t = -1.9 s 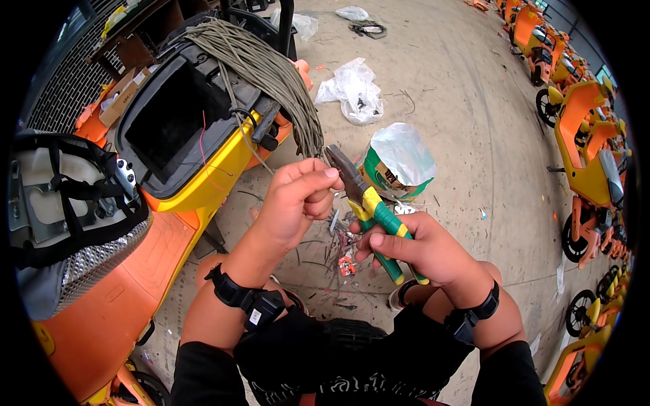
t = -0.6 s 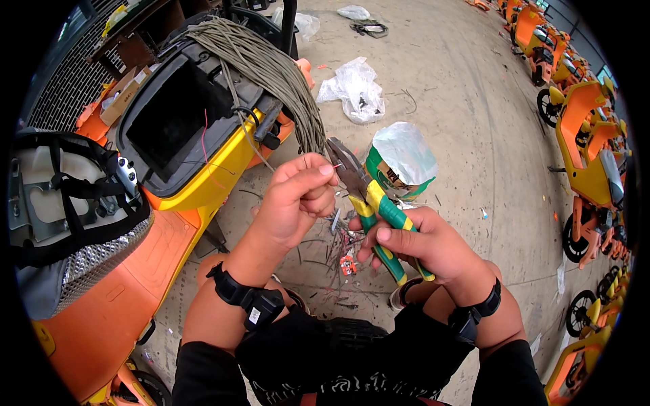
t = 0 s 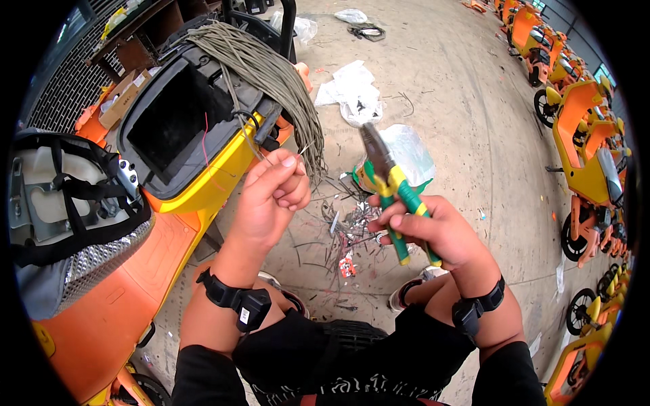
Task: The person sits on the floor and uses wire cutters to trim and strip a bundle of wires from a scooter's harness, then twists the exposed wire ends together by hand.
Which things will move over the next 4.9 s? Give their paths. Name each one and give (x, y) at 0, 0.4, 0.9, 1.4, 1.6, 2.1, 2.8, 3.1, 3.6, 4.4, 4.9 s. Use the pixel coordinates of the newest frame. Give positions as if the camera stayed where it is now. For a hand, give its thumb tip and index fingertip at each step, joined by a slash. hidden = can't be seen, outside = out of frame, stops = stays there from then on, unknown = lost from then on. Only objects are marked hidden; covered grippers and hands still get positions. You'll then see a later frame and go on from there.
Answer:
green and yellow pliers: (392, 185) (378, 194) (367, 197) (363, 199) (363, 200) (366, 202) stops
short thin insulated wire: (301, 154) (313, 160) (324, 164) (332, 173) (331, 174) (335, 176) (332, 172) (332, 170) (334, 169) (336, 170) (326, 164)
left hand: (288, 159)/(295, 172) (302, 158)/(316, 155) (318, 161)/(326, 173) (334, 174)/(337, 186) (333, 174)/(335, 186) (337, 176)/(337, 189) (332, 172)/(333, 188) (328, 168)/(331, 185) (325, 168)/(328, 187) (329, 170)/(332, 187) (319, 165)/(323, 181)
right hand: (394, 219)/(382, 219) (378, 237)/(370, 234) (371, 242)/(367, 234) (367, 241)/(365, 232) (368, 240)/(367, 232) (369, 243)/(368, 236) (370, 243)/(366, 238) (370, 241)/(359, 236) (377, 239)/(358, 235) (376, 243)/(360, 234) (373, 244)/(365, 238)

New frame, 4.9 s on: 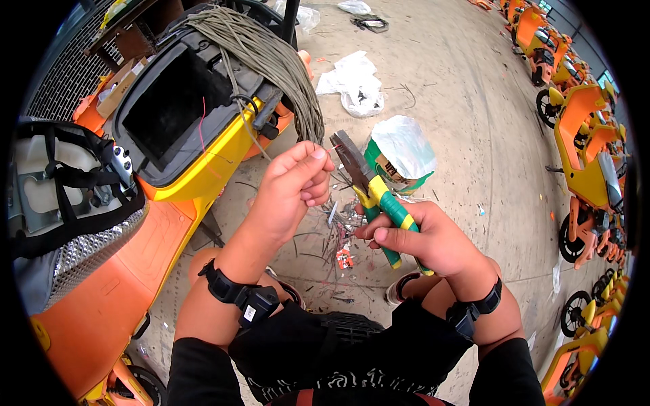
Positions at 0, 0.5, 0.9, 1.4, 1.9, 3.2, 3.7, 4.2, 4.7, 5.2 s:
green and yellow pliers: (373, 192) (372, 194) (373, 195) (422, 160) (377, 209) (378, 214) (378, 223) (377, 223) (380, 231) (388, 238)
short thin insulated wire: (328, 150) (325, 148) (312, 142) (296, 135) (308, 150) (317, 168) (317, 175) (315, 180) (316, 190) (317, 200)
right hand: (375, 236)/(367, 229) (375, 241)/(370, 238) (375, 241)/(371, 239) (412, 195)/(403, 197) (386, 258)/(377, 251) (387, 263)/(381, 258) (388, 264)/(382, 255) (390, 265)/(384, 255) (401, 272)/(386, 256) (409, 276)/(397, 264)

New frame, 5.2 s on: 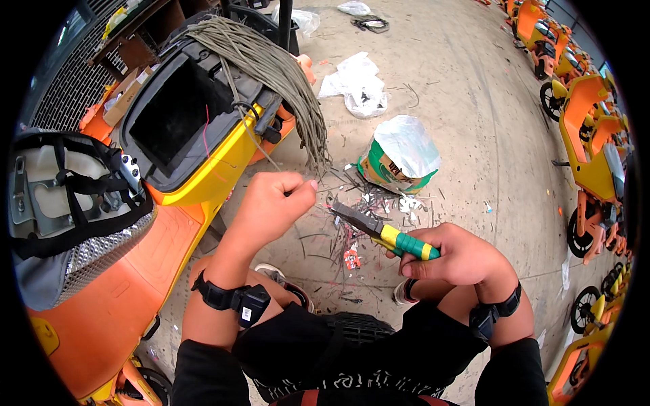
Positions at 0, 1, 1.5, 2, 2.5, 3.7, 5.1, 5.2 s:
green and yellow pliers: (388, 236) (398, 240) (396, 243) (394, 244) (392, 247) (392, 259) (399, 247) (399, 247)
short thin insulated wire: (318, 201) (310, 180) (311, 190) (318, 195) (322, 202) (318, 220) (343, 199) (345, 200)
left hand: (312, 186)/(290, 206) (304, 165)/(289, 194) (305, 172)/(284, 196) (313, 179)/(292, 204) (318, 183)/(291, 209) (315, 206)/(285, 221) (344, 191)/(351, 196) (347, 194)/(354, 197)
right hand: (410, 273)/(398, 262) (413, 281)/(404, 276) (411, 282)/(402, 279) (409, 284)/(402, 281) (409, 285)/(401, 281) (411, 293)/(398, 284) (415, 286)/(409, 281) (415, 285)/(409, 281)

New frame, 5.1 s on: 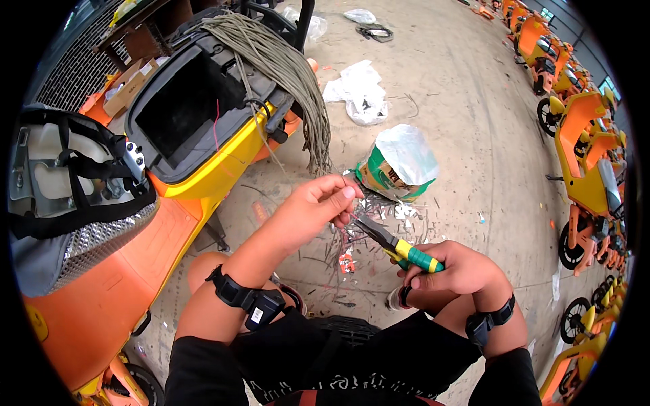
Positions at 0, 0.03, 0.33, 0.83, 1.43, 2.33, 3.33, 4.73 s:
green and yellow pliers: (400, 249) (400, 249) (403, 244) (399, 244) (401, 227) (391, 218) (385, 217) (379, 220)
short thin insulated wire: (349, 200) (352, 201) (355, 199) (348, 202) (337, 180) (347, 176) (357, 189) (353, 197)
left hand: (351, 192)/(357, 198) (354, 195)/(360, 199) (354, 197)/(358, 199) (353, 201)/(355, 205) (331, 185)/(343, 181) (343, 180)/(341, 172) (358, 195)/(354, 190) (357, 201)/(352, 201)
right hand: (415, 286)/(409, 282) (415, 286)/(409, 282) (415, 280)/(408, 275) (416, 281)/(407, 277) (409, 263)/(404, 261) (390, 255)/(387, 254) (384, 255)/(383, 252) (381, 254)/(388, 256)

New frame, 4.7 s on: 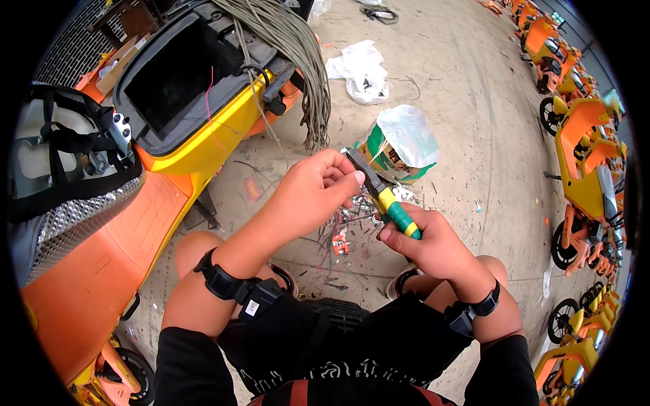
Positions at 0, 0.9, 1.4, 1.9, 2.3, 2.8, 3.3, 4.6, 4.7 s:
green and yellow pliers: (386, 200) (401, 208) (406, 206) (422, 177) (385, 224) (376, 259) (362, 279) stops
short thin insulated wire: (356, 174) (360, 180) (361, 181) (344, 162) (364, 153) (321, 165) (337, 197) (388, 205) (403, 188)
left hand: (360, 178)/(354, 179) (358, 175)/(360, 194) (357, 176)/(362, 192) (336, 162)/(346, 172) (355, 150)/(370, 153) (313, 174)/(335, 171) (333, 198)/(339, 197) (374, 216)/(363, 216) (387, 206)/(381, 193)
right hand: (383, 238)/(391, 239) (399, 244)/(385, 240) (406, 247)/(391, 246) (411, 208)/(405, 212) (385, 225)/(388, 239) (366, 266)/(373, 270) (368, 243)/(371, 246) (408, 209)/(412, 202) (417, 190)/(418, 196)

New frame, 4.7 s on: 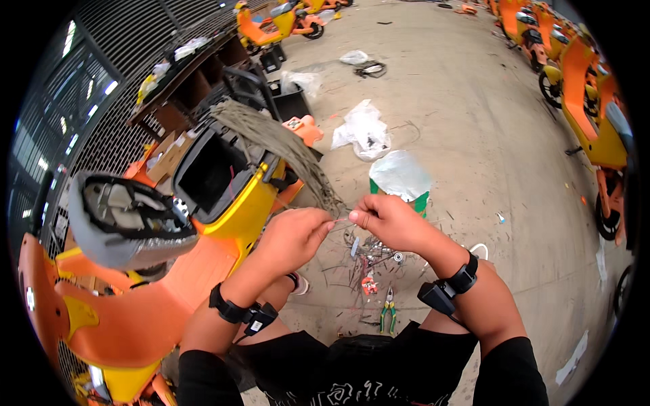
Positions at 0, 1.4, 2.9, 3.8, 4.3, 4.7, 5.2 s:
short thin insulated wire: (341, 219) (363, 254) (355, 256) (368, 274) (365, 275) (346, 273) (358, 275)
left hand: (330, 233)/(326, 226) (346, 260)/(348, 258) (345, 277)/(344, 261) (364, 279)/(361, 277) (349, 288)/(353, 275) (348, 278)/(347, 286) (356, 283)/(357, 286)
right hand: (350, 218)/(361, 222) (374, 250)/(381, 255) (368, 257)/(381, 274) (367, 270)/(376, 286) (366, 272)/(370, 286) (356, 294)/(344, 262) (361, 280)/(363, 272)

